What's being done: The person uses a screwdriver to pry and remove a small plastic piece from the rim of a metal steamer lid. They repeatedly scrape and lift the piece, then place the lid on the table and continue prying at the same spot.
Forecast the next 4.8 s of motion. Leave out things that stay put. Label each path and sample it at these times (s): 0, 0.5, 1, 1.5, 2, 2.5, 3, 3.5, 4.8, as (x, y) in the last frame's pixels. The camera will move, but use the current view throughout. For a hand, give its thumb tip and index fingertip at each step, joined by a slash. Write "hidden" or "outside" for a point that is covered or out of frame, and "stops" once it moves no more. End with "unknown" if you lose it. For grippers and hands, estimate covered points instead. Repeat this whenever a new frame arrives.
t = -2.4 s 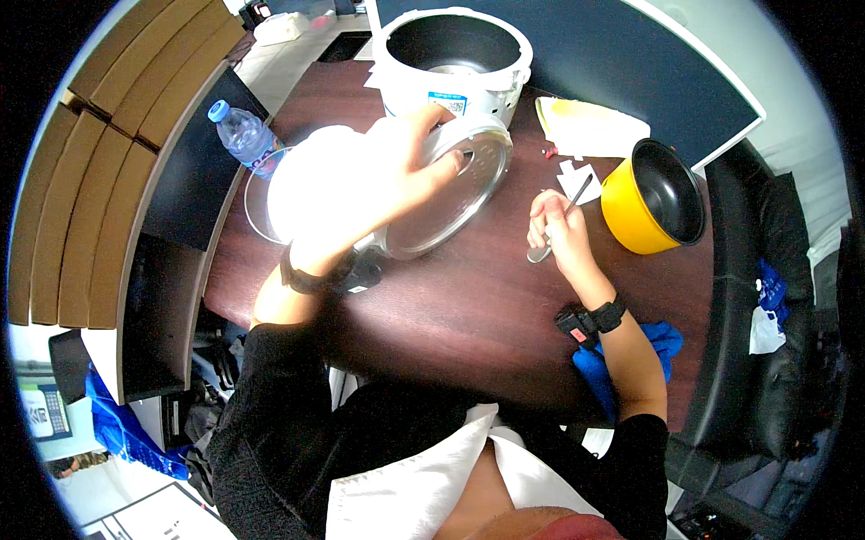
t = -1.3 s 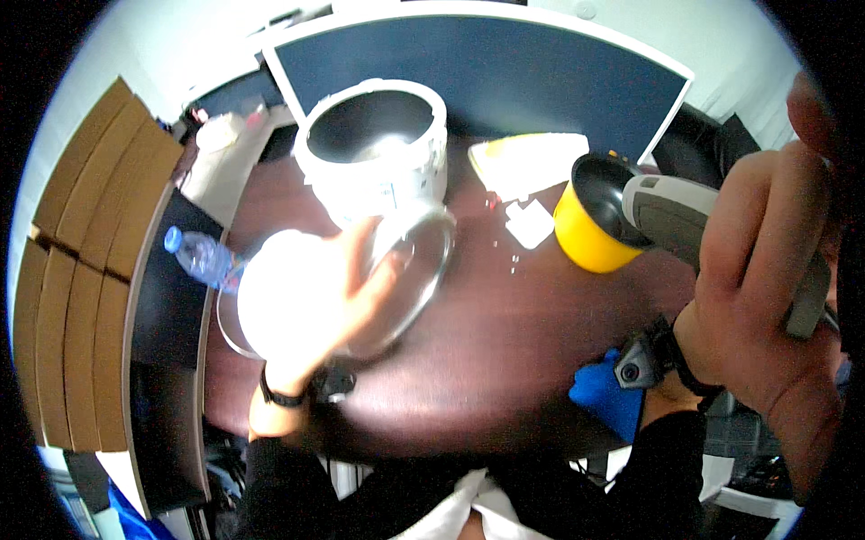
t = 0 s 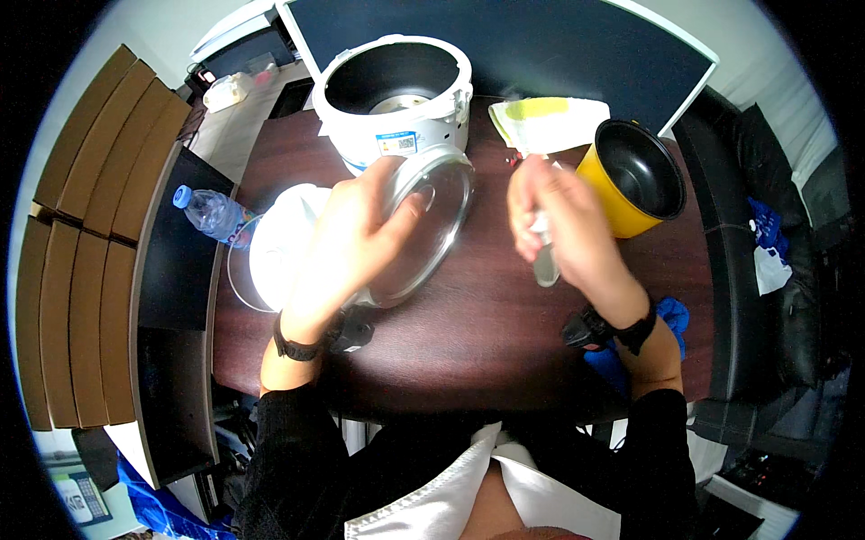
round metal cooker lid: (416, 225) (421, 226) (423, 227) (425, 228) (426, 229) (426, 229) (435, 230) (439, 235) (452, 235)
gray-handled prying knife: (539, 219) (483, 255) (486, 263) (486, 269) (488, 272) (487, 262) (513, 222) (540, 223) (541, 216)
left hand: (414, 196)/(406, 172) (424, 200)/(414, 178) (427, 202)/(417, 181) (427, 203)/(423, 179) (429, 205)/(422, 181) (428, 203)/(426, 186) (438, 208)/(434, 181) (444, 220)/(442, 182) (449, 217)/(444, 176)
right hand: (542, 157)/(525, 207) (470, 220)/(472, 260) (473, 222)/(477, 265) (472, 227)/(484, 273) (475, 227)/(488, 274) (471, 220)/(483, 269) (489, 208)/(517, 248) (506, 218)/(533, 231) (513, 206)/(543, 242)

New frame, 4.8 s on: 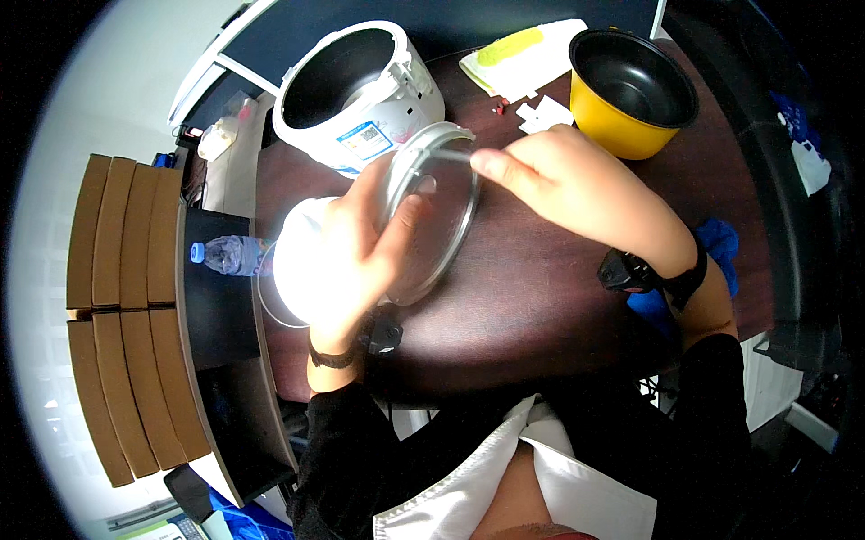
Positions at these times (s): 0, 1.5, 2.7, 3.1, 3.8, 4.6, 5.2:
round metal cooker lid: (426, 215) (417, 204) (413, 201) (420, 205) stops
gray-handled prying knife: (516, 165) (489, 230) (477, 180) (522, 173) (511, 146) (498, 181) (494, 226)
left hand: (413, 199)/(399, 158) (397, 186)/(381, 148) (411, 194)/(384, 154) (414, 195)/(390, 161) (407, 191)/(393, 154) (412, 194)/(405, 154) (416, 196)/(398, 156)
right hand: (476, 164)/(531, 192) (450, 179)/(496, 230) (450, 175)/(506, 210) (471, 182)/(515, 184) (492, 102)/(506, 161) (466, 141)/(477, 189) (445, 180)/(469, 225)

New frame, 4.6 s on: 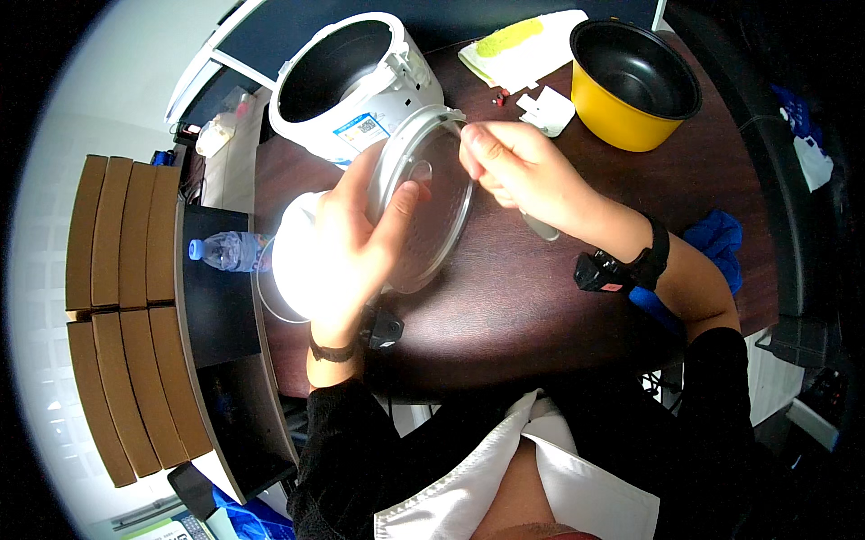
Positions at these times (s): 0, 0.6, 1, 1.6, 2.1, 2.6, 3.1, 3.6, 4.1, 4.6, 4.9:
round metal cooker lid: (420, 198) (424, 201) (426, 200) (430, 202) (428, 198) (429, 201) (430, 201) (431, 201) (424, 201) (430, 200) (439, 205)
gray-handled prying knife: (497, 173) (494, 218) (495, 221) (482, 190) (482, 174) (501, 217) (498, 219) (501, 215) (505, 231) (504, 214) (525, 171)
left hand: (409, 187)/(402, 146) (413, 188)/(395, 148) (414, 191)/(395, 153) (421, 191)/(396, 149) (413, 189)/(400, 147) (417, 188)/(399, 145) (419, 189)/(396, 146) (419, 190)/(399, 146) (427, 190)/(397, 148) (421, 192)/(396, 147) (420, 193)/(404, 149)
right hand: (464, 132)/(476, 181) (443, 172)/(468, 217) (445, 172)/(470, 216) (447, 179)/(462, 183) (451, 167)/(474, 176) (437, 172)/(470, 214) (441, 173)/(468, 217) (443, 173)/(469, 212) (447, 171)/(469, 219) (439, 176)/(465, 207) (455, 179)/(477, 175)

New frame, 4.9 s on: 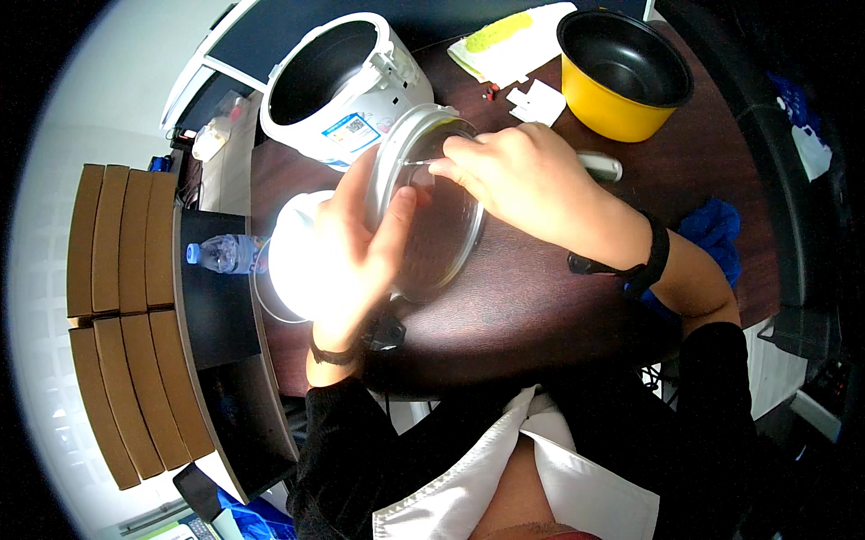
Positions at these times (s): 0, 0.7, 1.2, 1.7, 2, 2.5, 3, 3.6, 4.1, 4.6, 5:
round metal cooker lid: (427, 201) (424, 200) (420, 198) (422, 198) (425, 190) (414, 187) (429, 205) (423, 202) (419, 197) (426, 203) (420, 205)
gray-handled prying knife: (514, 165) (494, 219) (494, 227) (474, 188) (497, 218) (493, 210) (523, 165) (495, 217) (498, 229) (515, 165) (498, 201)
right hand: (442, 174)/(466, 170) (425, 172)/(464, 218) (430, 176)/(457, 223) (435, 170)/(455, 190) (432, 165)/(466, 211) (429, 167)/(457, 206) (443, 175)/(473, 172) (430, 172)/(436, 214) (432, 174)/(464, 227) (439, 175)/(472, 172) (437, 150)/(473, 202)

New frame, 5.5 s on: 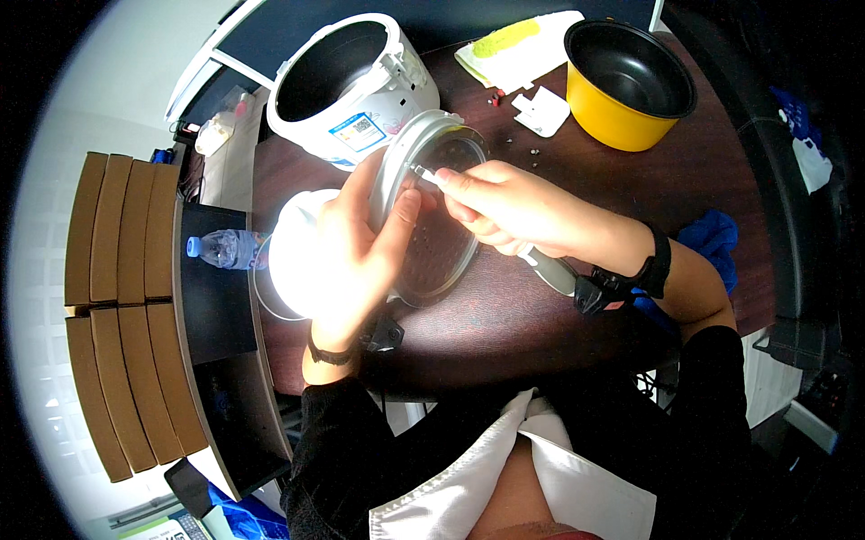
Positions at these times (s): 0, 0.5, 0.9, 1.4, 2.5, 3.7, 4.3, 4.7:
round metal cooker lid: (427, 207) (434, 207) (435, 202) (424, 196) (430, 202) (428, 186) (441, 207) (436, 203)
gray-handled prying knife: (496, 229) (496, 224) (488, 210) (501, 239) (482, 198) (483, 187) (536, 159) (482, 182)
left hand: (417, 188)/(402, 156) (422, 198)/(395, 156) (420, 195)/(394, 147) (419, 207)/(387, 150) (416, 194)/(399, 152) (418, 194)/(385, 140) (420, 194)/(416, 151) (417, 188)/(410, 143)
right hand: (438, 168)/(471, 221) (439, 175)/(441, 213) (439, 176)/(449, 209) (437, 177)/(469, 232) (441, 171)/(445, 205) (441, 172)/(462, 188) (452, 173)/(482, 168) (443, 160)/(458, 189)

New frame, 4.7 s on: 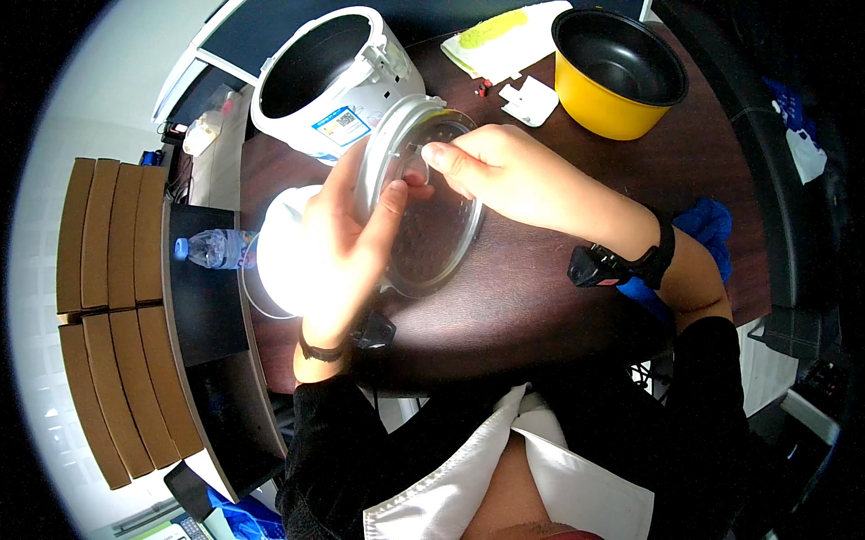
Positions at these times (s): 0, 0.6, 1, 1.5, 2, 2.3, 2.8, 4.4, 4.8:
round metal cooker lid: (419, 196) (411, 190) (415, 192) (413, 200) (413, 201) (415, 199) (420, 198) (408, 192) (383, 185)
gray-handled prying knife: (466, 173) (491, 213) (466, 185) (471, 158) (487, 214) (485, 212) (464, 191) (485, 172) (473, 157)
left hand: (399, 181)/(392, 136) (405, 187)/(375, 138) (407, 192)/(374, 143) (398, 189)/(392, 141) (400, 190)/(378, 142) (406, 194)/(378, 146) (405, 198)/(375, 142) (389, 178)/(386, 135) (365, 165)/(356, 127)
right hand: (425, 152)/(443, 181) (420, 168)/(438, 200) (425, 171)/(452, 185) (427, 149)/(454, 169) (416, 164)/(461, 212) (418, 164)/(457, 209) (425, 173)/(448, 195) (439, 122)/(453, 172) (454, 117)/(455, 153)

